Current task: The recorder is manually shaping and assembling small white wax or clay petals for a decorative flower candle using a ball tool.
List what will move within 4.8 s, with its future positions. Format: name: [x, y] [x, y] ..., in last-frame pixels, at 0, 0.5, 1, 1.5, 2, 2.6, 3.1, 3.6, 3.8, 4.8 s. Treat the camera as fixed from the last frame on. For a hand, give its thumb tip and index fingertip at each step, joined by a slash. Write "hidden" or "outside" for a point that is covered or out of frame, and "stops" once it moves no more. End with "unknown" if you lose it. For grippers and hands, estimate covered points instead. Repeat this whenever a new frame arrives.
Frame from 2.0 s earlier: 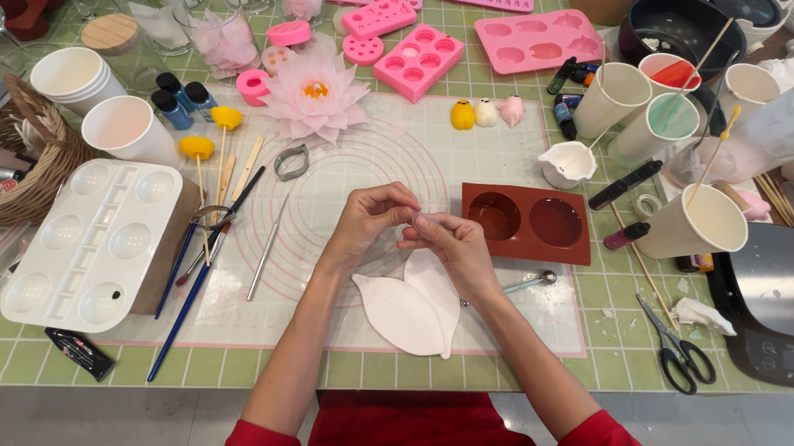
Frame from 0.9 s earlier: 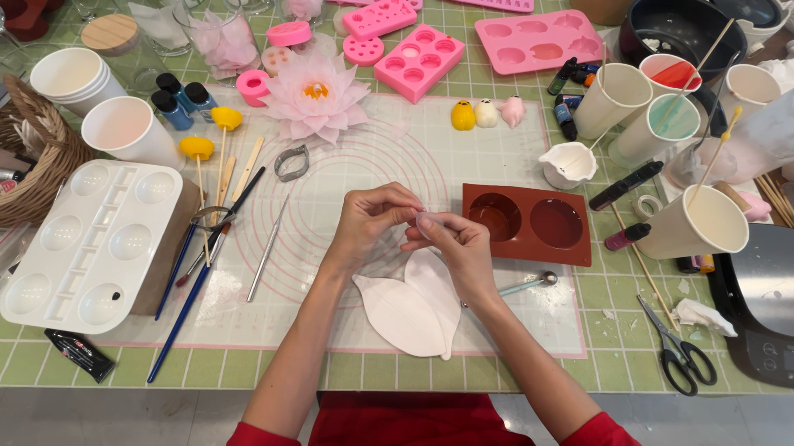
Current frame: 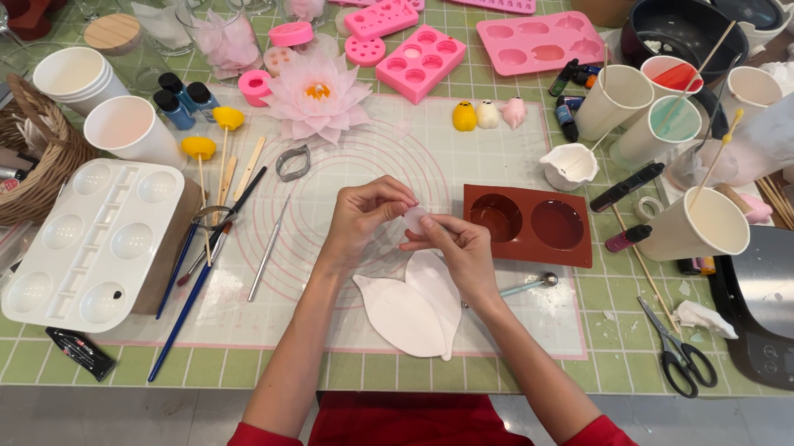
translucent pale pink wax petal: [416, 219] [427, 213] [426, 215] [428, 215] [429, 214] [412, 221] [415, 219] [409, 212] [322, 149] [432, 139]
left hand: [405, 208]/[409, 203] [423, 215]/[422, 215] [421, 219]/[414, 216] [421, 219]/[412, 219] [420, 217]/[417, 218] [410, 208]/[413, 207] [408, 207]/[415, 193] [399, 198]/[405, 193] [314, 136]/[316, 129] [433, 123]/[430, 123]
right hand: [429, 224]/[416, 218] [435, 220]/[434, 201] [438, 219]/[435, 207] [437, 219]/[439, 207] [442, 216]/[437, 202] [429, 224]/[410, 228] [426, 230]/[412, 230] [438, 225]/[418, 222] [426, 235]/[408, 227] [422, 235]/[404, 227]

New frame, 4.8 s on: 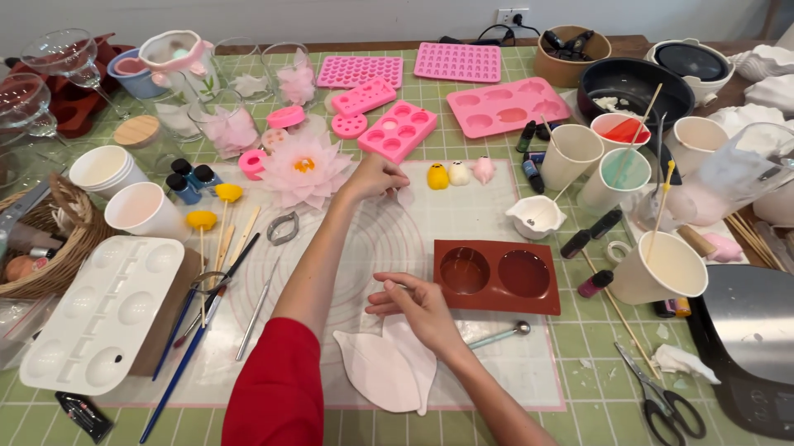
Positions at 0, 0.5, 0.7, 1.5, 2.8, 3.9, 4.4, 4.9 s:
left hand: [405, 180]/[403, 180] [374, 155]/[377, 149] [334, 206]/[338, 199] [302, 286]/[315, 277] [301, 301]/[305, 287] [305, 309]/[308, 285] [319, 283]/[312, 285] [323, 264]/[319, 265]
right hand: [389, 284]/[375, 277] [386, 283]/[374, 277] [393, 282]/[384, 270] [429, 368]/[423, 354] [431, 366]/[424, 353] [433, 365]/[425, 353] [430, 364]/[421, 353] [420, 332]/[411, 320]

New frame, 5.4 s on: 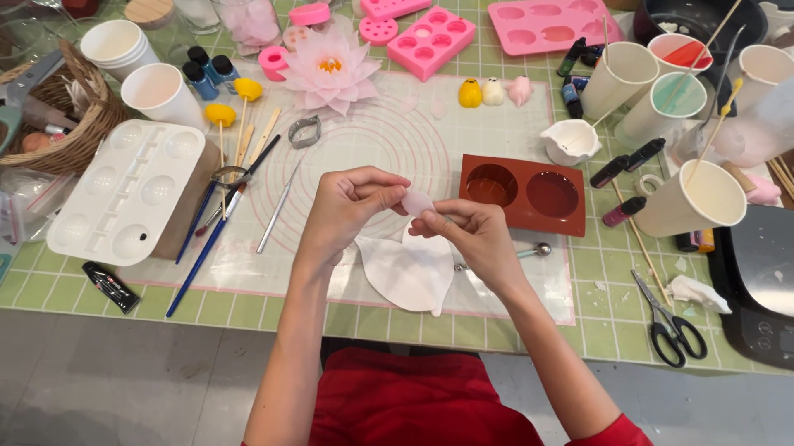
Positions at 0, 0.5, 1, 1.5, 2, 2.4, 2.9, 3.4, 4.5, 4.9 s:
translucent pale pink wax petal: [417, 202] [379, 213] [375, 231] [435, 275] [441, 281] [441, 277] [439, 276] [437, 274] hidden hidden
white leaf-shaped silicone veiner half: [398, 274] [393, 269] [451, 228] [523, 212] [514, 220] [511, 223] [487, 236] [483, 234] [456, 261] [435, 236]
left hand: [400, 192]/[403, 183] [363, 206]/[368, 208] [352, 220]/[356, 217] [444, 282]/[435, 280] [450, 295]/[442, 287] [450, 296]/[444, 280] [439, 292]/[440, 281] [424, 281]/[426, 269] [414, 253]/[413, 219] [432, 241]/[426, 231]
right hand: [429, 216]/[418, 211] [400, 329]/[387, 268] [486, 213]/[466, 220] [540, 228]/[540, 202] [529, 234]/[527, 211] [532, 238]/[524, 214] [511, 251]/[502, 230] [514, 249]/[498, 232] [487, 304]/[470, 269] [476, 225]/[511, 160]

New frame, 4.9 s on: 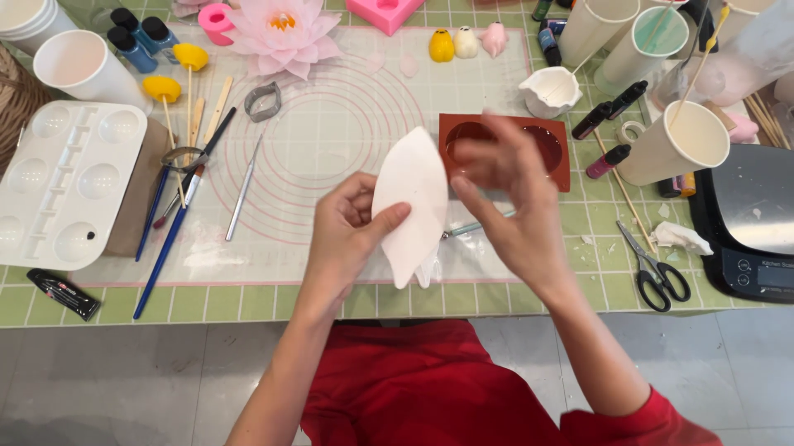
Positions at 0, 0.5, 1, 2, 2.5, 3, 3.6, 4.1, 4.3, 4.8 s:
white leaf-shaped silicone veiner half: [411, 204] [415, 227] [411, 226] [413, 224] [412, 223] [413, 217] stops
left hand: [409, 210]/[401, 200] [404, 228]/[385, 195] [401, 228]/[384, 197] [416, 283]/[416, 276] [420, 278]/[418, 267] [421, 273]/[422, 249] [408, 257]/[411, 253] [415, 255]/[419, 249] [428, 284]/[423, 235] [397, 249]/[409, 244]
right hand: [454, 190]/[488, 114] [439, 229]/[438, 204] [434, 228]/[435, 201] [458, 278]/[434, 254] [446, 284]/[433, 258] [442, 265]/[441, 254] [437, 259]/[430, 245] [434, 264]/[431, 242] [443, 255]/[431, 240] [448, 264]/[429, 232]

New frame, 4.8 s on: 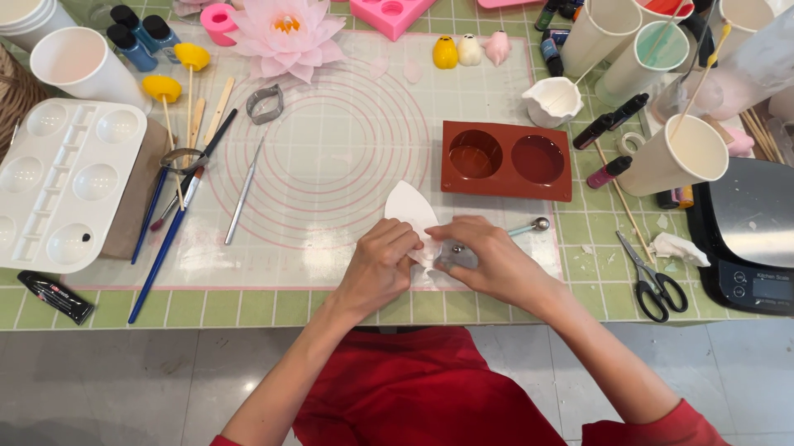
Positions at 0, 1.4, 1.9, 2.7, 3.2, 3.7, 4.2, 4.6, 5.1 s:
left hand: [400, 254]/[412, 250] [395, 245]/[405, 233] [395, 239]/[404, 235] [396, 235]/[403, 232] [396, 242]/[406, 226] [396, 244]/[399, 241] [422, 269]/[404, 251] [410, 264]/[404, 257] [416, 292]/[428, 267]
right hand: [450, 269]/[432, 238] [449, 244]/[427, 230] [442, 243]/[421, 226] [436, 238]/[418, 220] [437, 238]/[419, 218] [440, 254]/[424, 224] [436, 248]/[433, 237] [439, 264]/[431, 248] [485, 244]/[472, 231]

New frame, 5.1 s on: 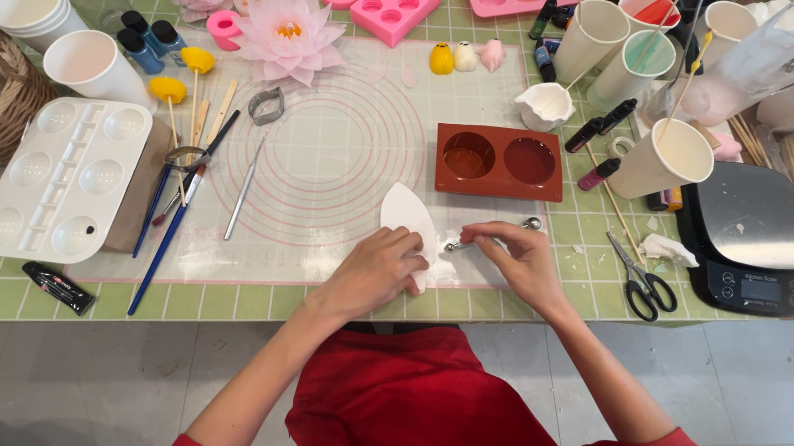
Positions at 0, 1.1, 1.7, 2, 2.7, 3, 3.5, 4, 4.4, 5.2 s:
translucent pale pink wax petal: hidden [421, 222] [436, 223] [440, 224] [430, 216] [465, 230] [489, 234] [497, 281] [559, 267] [529, 242]
white leaf-shaped silicone veiner half: [408, 223] [420, 205] [421, 206] [422, 205] [425, 200] [409, 197] [405, 216] stops
left hand: [412, 289]/[423, 264] [418, 207]/[416, 215] [437, 214]/[432, 217] [441, 215]/[433, 219] [427, 198]/[421, 198] [400, 200]/[395, 200] [478, 248]/[484, 223] [493, 272]/[497, 259] [515, 214]/[521, 200] [474, 243]/[478, 228]
right hand: [480, 242]/[467, 230] [439, 230]/[417, 226] [440, 233]/[422, 225] [452, 233]/[434, 243] [442, 223]/[432, 233] [474, 224]/[462, 227] [515, 233]/[501, 244] [547, 204]/[469, 215] [629, 225]/[552, 198] [611, 187]/[515, 157]

